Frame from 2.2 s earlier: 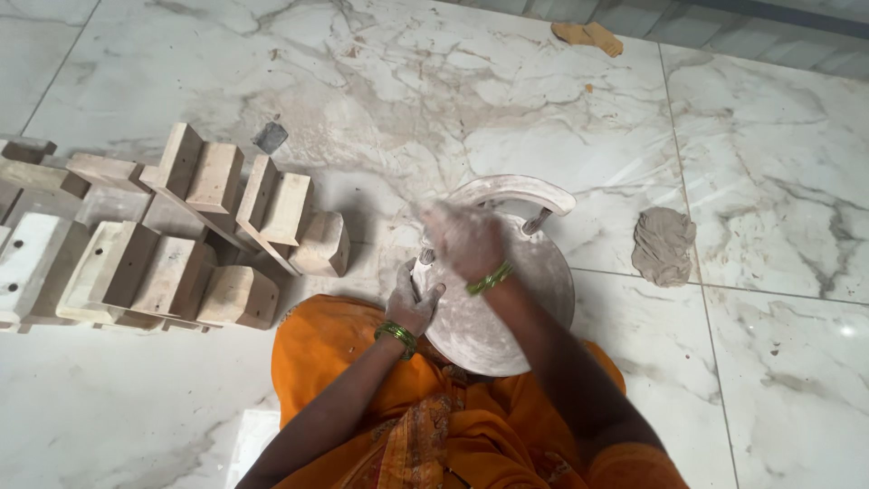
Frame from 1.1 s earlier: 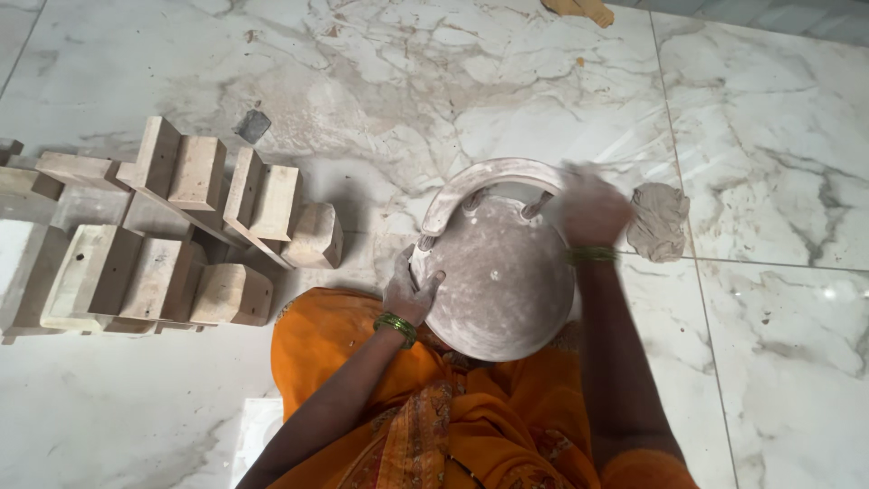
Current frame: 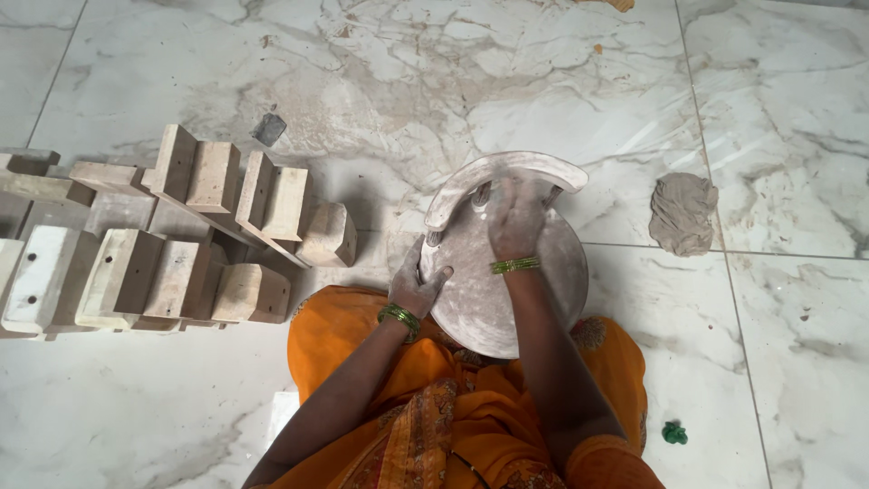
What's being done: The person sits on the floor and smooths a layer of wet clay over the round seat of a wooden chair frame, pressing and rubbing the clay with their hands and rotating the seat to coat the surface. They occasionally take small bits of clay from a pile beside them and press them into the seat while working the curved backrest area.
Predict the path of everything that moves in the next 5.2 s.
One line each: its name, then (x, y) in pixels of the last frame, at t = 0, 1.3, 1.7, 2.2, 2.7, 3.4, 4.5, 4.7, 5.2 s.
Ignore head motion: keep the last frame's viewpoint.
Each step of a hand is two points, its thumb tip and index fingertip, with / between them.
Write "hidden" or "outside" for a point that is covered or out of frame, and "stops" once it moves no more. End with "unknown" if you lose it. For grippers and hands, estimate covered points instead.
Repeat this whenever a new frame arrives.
small gray sandpaper piece: hidden hidden (620, 174) (521, 157) hidden hidden hidden (526, 182) (608, 152)
left hand: (450, 271)/(419, 236) (453, 263)/(426, 227) (453, 236)/(418, 180) (449, 210)/(439, 196) stops
right hand: (503, 178)/(508, 175) (494, 232)/(484, 225) (625, 169)/(619, 170) (526, 171)/(522, 168) (540, 176)/(547, 176) (577, 202)/(587, 208) (580, 196)/(589, 203) (540, 177)/(537, 180) (580, 163)/(580, 161)

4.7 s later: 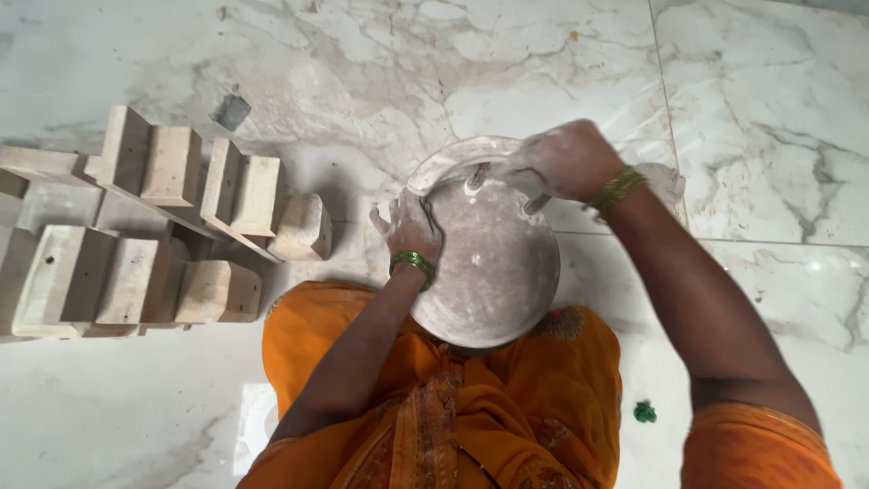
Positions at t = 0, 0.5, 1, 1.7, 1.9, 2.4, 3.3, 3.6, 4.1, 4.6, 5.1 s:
small gray sandpaper piece: (505, 171) (588, 142) (583, 150) (576, 160) (560, 155) (592, 178) (585, 203) (576, 208) (560, 218) stops
right hand: (519, 166)/(516, 169) (560, 153)/(560, 151) (594, 180)/(585, 177) (570, 157)/(564, 153) (548, 152)/(542, 147) (595, 193)/(592, 182) (582, 209)/(583, 198) (545, 220)/(533, 234) (557, 218)/(549, 229) (554, 217)/(545, 233) (564, 215)/(561, 221)

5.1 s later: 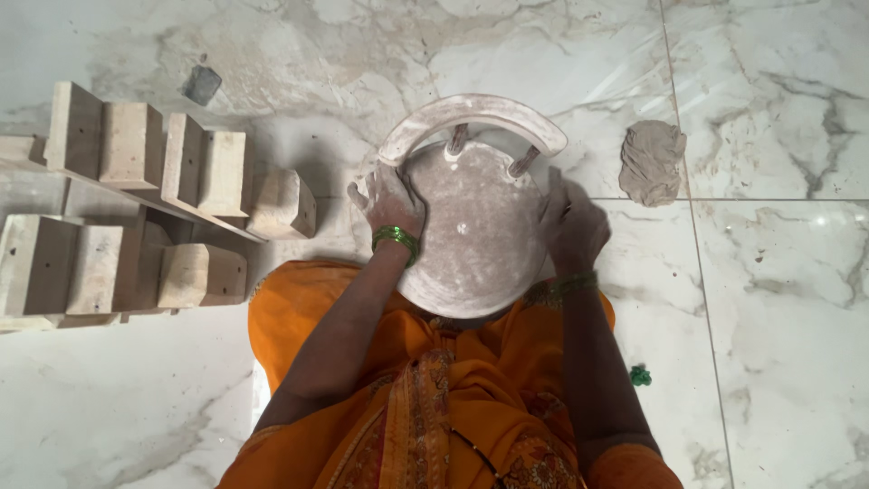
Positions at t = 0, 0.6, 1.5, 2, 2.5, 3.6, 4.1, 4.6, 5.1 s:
small round wooden chair with curved backrest: (467, 206) (473, 204) (484, 201) (484, 199) (477, 197) stops
small gray sandpaper piece: (555, 186) (554, 190) (555, 202) (559, 240) (535, 202) hidden (492, 74) (513, 87) (453, 125)
left hand: (403, 180)/(391, 167) (409, 179)/(395, 161) (424, 173)/(406, 155) (419, 175)/(405, 158) (378, 200)/(348, 179) (445, 287)/(412, 254) stops
right hand: (557, 180)/(555, 187) (552, 195)/(558, 188) (559, 196)/(553, 186) (556, 240)/(552, 221) (535, 190)/(534, 186) (485, 249)/(491, 250) (495, 74)/(498, 73) (517, 88)/(518, 80) (412, 170)/(374, 168)

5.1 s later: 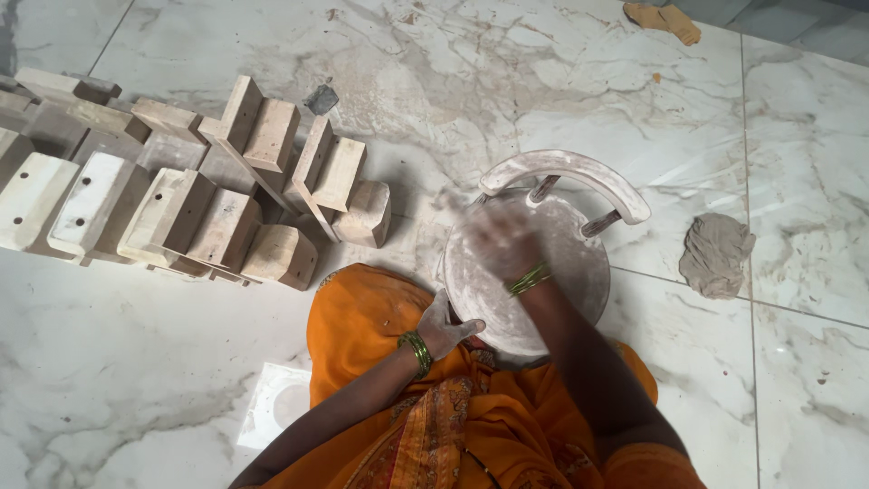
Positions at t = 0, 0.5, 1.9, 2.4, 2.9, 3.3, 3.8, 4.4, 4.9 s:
small gray sandpaper piece: (530, 178) (471, 199) hidden hidden hidden hidden (465, 223) (457, 234) (450, 244)
left hand: (484, 324)/(460, 288) (482, 326)/(460, 287) (475, 326)/(427, 258) stops
right hand: (482, 209)/(450, 199) (496, 218)/(475, 205) (529, 224)/(529, 223) (513, 218)/(528, 220) (515, 211)/(529, 199) (467, 242)/(462, 230) (469, 232)/(481, 239) (491, 218)/(495, 211) (443, 244)/(432, 237)

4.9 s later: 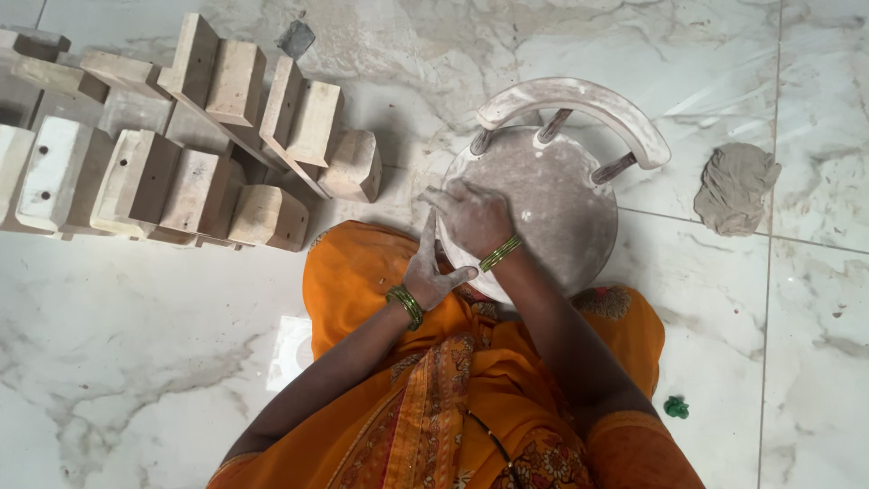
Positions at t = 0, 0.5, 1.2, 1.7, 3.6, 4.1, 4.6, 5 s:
small round wooden chair with curved backrest: (538, 194) (537, 194) (529, 191) (535, 171) (544, 175) stops
small gray sandpaper piece: (448, 193) (592, 229) hidden hidden (505, 239) (507, 238) (504, 237) (514, 231)
left hand: (475, 272)/(429, 207) (478, 273)/(429, 206) (446, 261)/(423, 207) (443, 218)/(428, 167) unknown
right hand: (441, 194)/(430, 187) (595, 226)/(595, 219) (566, 295)/(571, 302) (563, 266)/(562, 247) (504, 244)/(500, 232) (506, 244)/(499, 232) (504, 244)/(499, 230) (535, 236)/(540, 221)

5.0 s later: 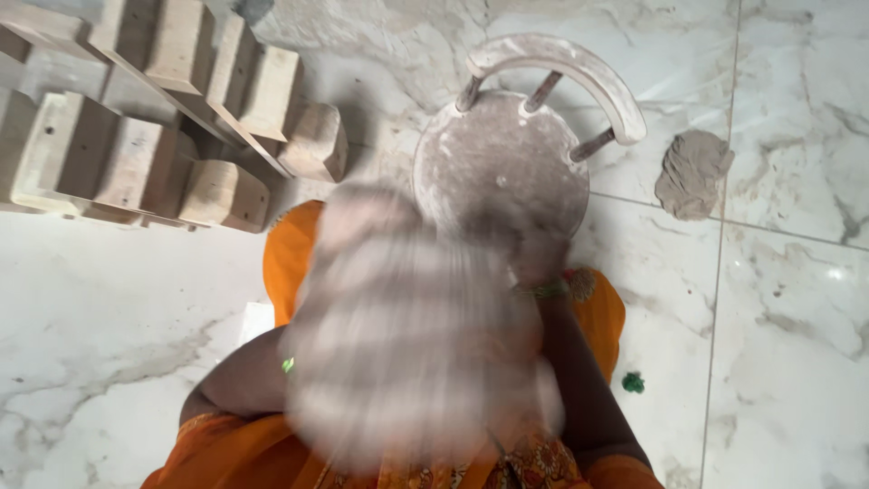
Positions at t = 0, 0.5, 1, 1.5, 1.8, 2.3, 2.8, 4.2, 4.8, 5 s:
small gray sandpaper piece: (483, 214) (493, 208) (443, 177) (514, 237) (558, 247) (541, 241) (525, 236) hidden hidden hidden
left hand: (482, 356)/(473, 248) (454, 259)/(423, 182) (451, 258)/(414, 183) (440, 255)/(403, 181) (441, 256)/(404, 183) (445, 261)/(407, 187) (447, 263)/(408, 188) (457, 261)/(417, 185) stops
right hand: (504, 219)/(509, 204) (484, 210)/(482, 197) (451, 189)/(444, 174) (495, 241)/(495, 229) (546, 256)/(547, 237) (537, 224)/(543, 218) (501, 246)/(506, 236) (481, 168)/(484, 143) (474, 212)/(484, 198) (483, 201)/(488, 189)

